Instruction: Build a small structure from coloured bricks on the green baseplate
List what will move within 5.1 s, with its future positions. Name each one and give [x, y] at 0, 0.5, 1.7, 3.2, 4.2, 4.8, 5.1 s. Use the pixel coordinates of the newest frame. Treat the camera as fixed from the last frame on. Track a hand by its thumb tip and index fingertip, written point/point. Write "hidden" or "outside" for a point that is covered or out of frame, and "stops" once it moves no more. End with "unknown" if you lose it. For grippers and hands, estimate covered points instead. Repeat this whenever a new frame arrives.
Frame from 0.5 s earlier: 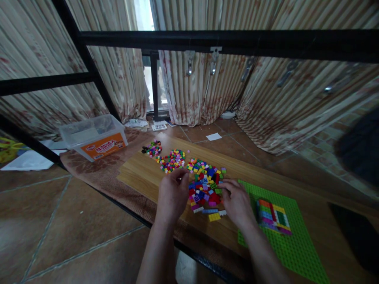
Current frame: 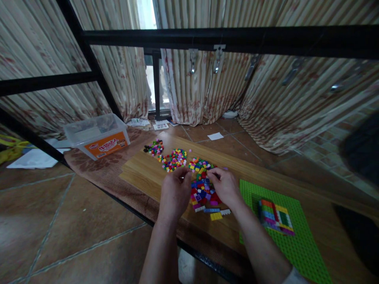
small white brick: hidden hidden hidden [284, 218] [284, 240] [211, 233] [184, 231]
red brick: hidden hidden [269, 212] [264, 206] [256, 206] [206, 169] [185, 169]
left hand: [191, 174]/[194, 175] [195, 176]/[198, 178] [277, 219]/[275, 206] [275, 215]/[266, 204] [265, 214]/[264, 210] [213, 173]/[207, 170] [186, 165]/[186, 168]
right hand: [210, 173]/[206, 176] [208, 174]/[204, 175] [275, 207]/[265, 200] [274, 207]/[265, 205] [266, 202]/[258, 205] [236, 204]/[233, 202] [230, 208]/[225, 203]

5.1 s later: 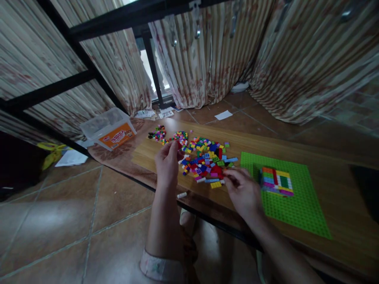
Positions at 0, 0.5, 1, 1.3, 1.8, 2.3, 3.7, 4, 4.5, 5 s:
small white brick: [182, 195] [209, 192] [239, 188] [282, 186] [281, 187] [273, 185] stops
red brick: [179, 146] [197, 155] [213, 163] [229, 172] [230, 174] hidden hidden hidden hidden hidden
left hand: [178, 142]/[181, 145] [194, 156]/[194, 154] [217, 168]/[219, 165] [229, 175]/[235, 173] [229, 175]/[237, 175] [262, 185]/[267, 180] [265, 182]/[267, 177] [245, 168]/[249, 167] [215, 168]/[220, 169] [231, 167]/[236, 170]
right hand: [226, 177]/[222, 173] [180, 201]/[178, 204] [242, 190]/[233, 188] [286, 188]/[276, 186] [285, 190]/[277, 192] [279, 188]/[274, 191] [278, 183]/[283, 181] [286, 181]/[286, 182] [293, 178]/[289, 178] [294, 177]/[290, 175]

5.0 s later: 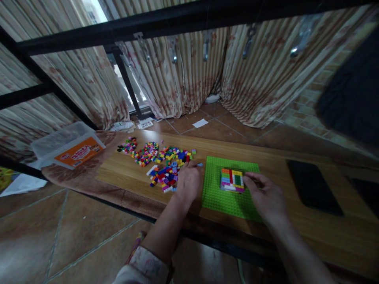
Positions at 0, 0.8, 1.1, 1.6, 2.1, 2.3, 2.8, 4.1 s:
left hand: [197, 173]/[202, 176] [225, 182]/[223, 180] [225, 186]/[224, 182] [222, 183]/[223, 182] [223, 184]/[225, 181] [224, 186]/[225, 182] [222, 186]/[229, 179] [222, 177]/[220, 173]
right hand: [245, 176]/[244, 175] [249, 175]/[246, 174] [247, 176]/[245, 174] [246, 176]/[243, 174] [245, 177]/[241, 175] [245, 178]/[241, 176] [243, 177]/[240, 177] [236, 182]/[240, 176]

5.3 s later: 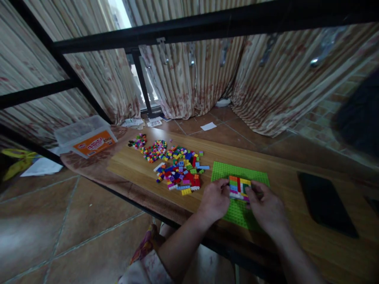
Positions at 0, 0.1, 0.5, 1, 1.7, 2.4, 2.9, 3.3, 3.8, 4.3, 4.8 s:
left hand: [228, 187]/[234, 184] [228, 188]/[234, 185] [230, 191]/[234, 185] [231, 192]/[234, 186] [225, 182]/[232, 183] [232, 182]/[238, 185] [231, 180]/[237, 183] [234, 185]/[233, 181] [238, 189]/[231, 179] stops
right hand: [247, 188]/[249, 183] [246, 188]/[249, 184] [245, 187]/[250, 181] [242, 187]/[241, 184] [230, 196]/[232, 179] [229, 201]/[234, 180] [225, 202]/[231, 181] [226, 202]/[230, 181] [229, 200]/[236, 178] [225, 201]/[235, 178] [230, 199]/[239, 178]

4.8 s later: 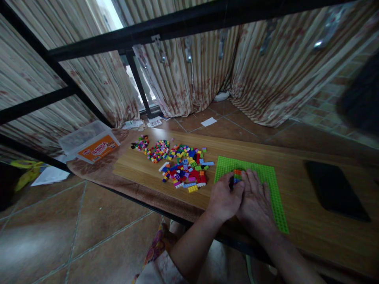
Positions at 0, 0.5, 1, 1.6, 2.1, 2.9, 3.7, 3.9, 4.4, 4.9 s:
left hand: [243, 183]/[237, 173] [237, 181]/[235, 172] [232, 183]/[236, 173] [234, 187]/[241, 175] [235, 188]/[240, 175] [232, 186]/[238, 175] [238, 190]/[242, 176] [238, 190]/[242, 177] [197, 177]/[198, 181] [189, 191]/[192, 188]
right hand: [237, 192]/[245, 171] [235, 192]/[244, 171] [265, 175]/[263, 174] [253, 178]/[255, 173] [247, 179]/[253, 171] [249, 178]/[252, 172] [254, 177]/[253, 171] stops

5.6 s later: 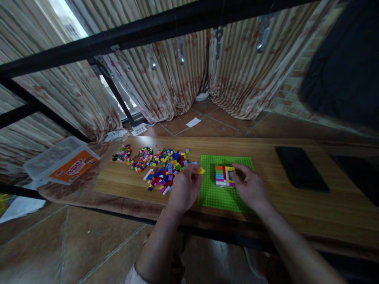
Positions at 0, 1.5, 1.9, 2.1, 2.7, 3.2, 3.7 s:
yellow brick: [201, 170] [217, 167] stops
left hand: [200, 175]/[201, 171] [212, 175]/[216, 163] [214, 181]/[221, 175] [215, 185]/[220, 175] [219, 188]/[218, 172] [212, 184]/[218, 173] [217, 176]/[217, 169]
right hand: [233, 172]/[231, 166] [220, 170]/[217, 165] [219, 171]/[218, 167] [219, 172]/[218, 166] [219, 172]/[217, 168] [219, 172]/[217, 165] [225, 169]/[218, 165]

